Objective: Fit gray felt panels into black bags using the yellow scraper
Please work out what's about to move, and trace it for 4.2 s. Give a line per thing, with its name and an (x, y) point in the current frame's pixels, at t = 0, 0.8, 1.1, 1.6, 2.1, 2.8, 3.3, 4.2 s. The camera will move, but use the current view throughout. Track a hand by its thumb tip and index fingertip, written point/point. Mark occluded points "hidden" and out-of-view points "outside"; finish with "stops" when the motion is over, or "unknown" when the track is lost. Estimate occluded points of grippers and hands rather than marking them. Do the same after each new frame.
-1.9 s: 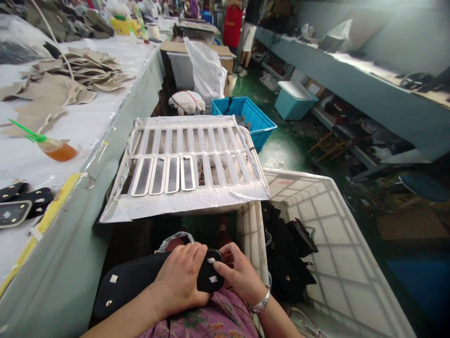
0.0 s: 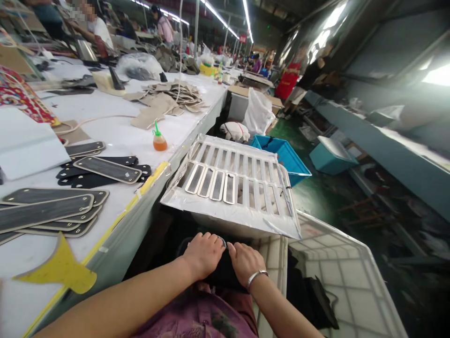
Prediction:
black bag with studded base: (224, 265) (220, 265) (225, 270) (228, 267) (237, 276) (220, 272) (230, 267) hidden
left hand: (225, 246)/(221, 246) (204, 256)/(204, 244) (195, 262)/(200, 248) (218, 272)/(222, 241) (251, 271)/(245, 265) (243, 294)/(259, 249) (258, 286)/(286, 250) unknown
right hand: (231, 242)/(234, 252) (239, 264)/(243, 253) (265, 281)/(266, 269) (238, 280)/(240, 250) (254, 270)/(255, 262) (266, 280)/(248, 284) (279, 277)/(268, 273) (281, 264)/(275, 264)

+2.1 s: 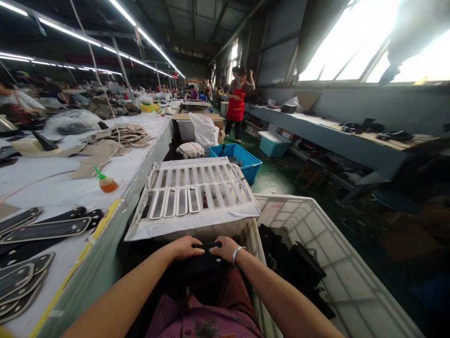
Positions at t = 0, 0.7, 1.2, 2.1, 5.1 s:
black bag with studded base: (197, 263) (182, 268) (182, 255) hidden hidden
left hand: (203, 251)/(204, 251) (202, 272)/(207, 232) (205, 257)/(214, 220) unknown
right hand: (210, 251)/(212, 245) (227, 256)/(213, 267) (230, 247)/(223, 249) (221, 234)/(222, 237) unknown

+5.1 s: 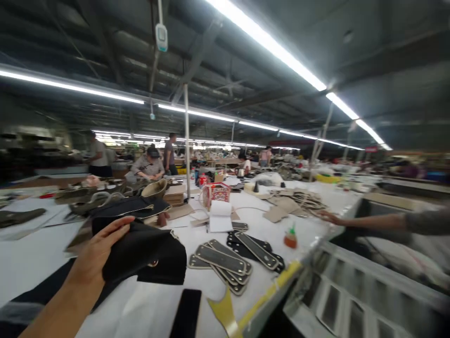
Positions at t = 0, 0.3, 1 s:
black bag with beige lining: (144, 252) (314, 337) hidden
left hand: (135, 231)/(133, 217) (276, 283)/(263, 257) unknown

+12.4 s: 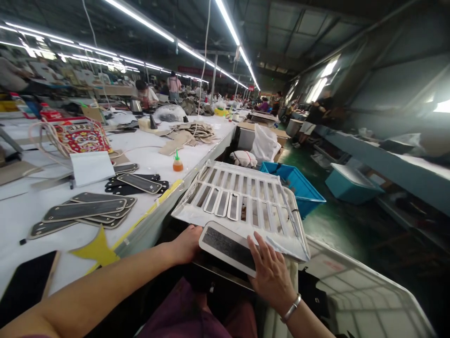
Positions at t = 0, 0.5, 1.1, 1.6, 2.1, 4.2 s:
black bag with beige lining: (219, 272) (212, 274) (213, 265) (222, 261) (224, 263) (229, 251)
gray felt panel with white border: (229, 249) (213, 260) (213, 258) (229, 264) (227, 255) (229, 252)
left hand: (202, 254)/(205, 246) (188, 239)/(186, 235) (196, 244)/(199, 236) (211, 263)/(214, 263) (220, 277)/(242, 275) (231, 266)/(238, 272)
right hand: (257, 270)/(248, 237) (230, 283)/(223, 249) (227, 284)/(219, 249) (245, 270)/(242, 240) (262, 260)/(257, 248) unknown

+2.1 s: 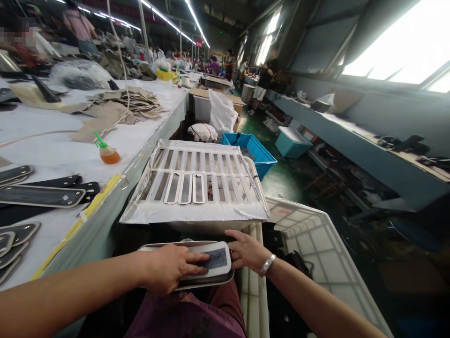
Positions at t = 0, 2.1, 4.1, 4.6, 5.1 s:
black bag with beige lining: (186, 269) (191, 254) (186, 272) (183, 268) (184, 267)
gray felt panel with white border: (188, 259) (192, 253) (185, 271) (182, 268) (183, 266)
left hand: (183, 290)/(209, 274) (194, 271)/(204, 271) (137, 262)/(131, 276) (136, 261)/(130, 275) (136, 256)/(130, 273)

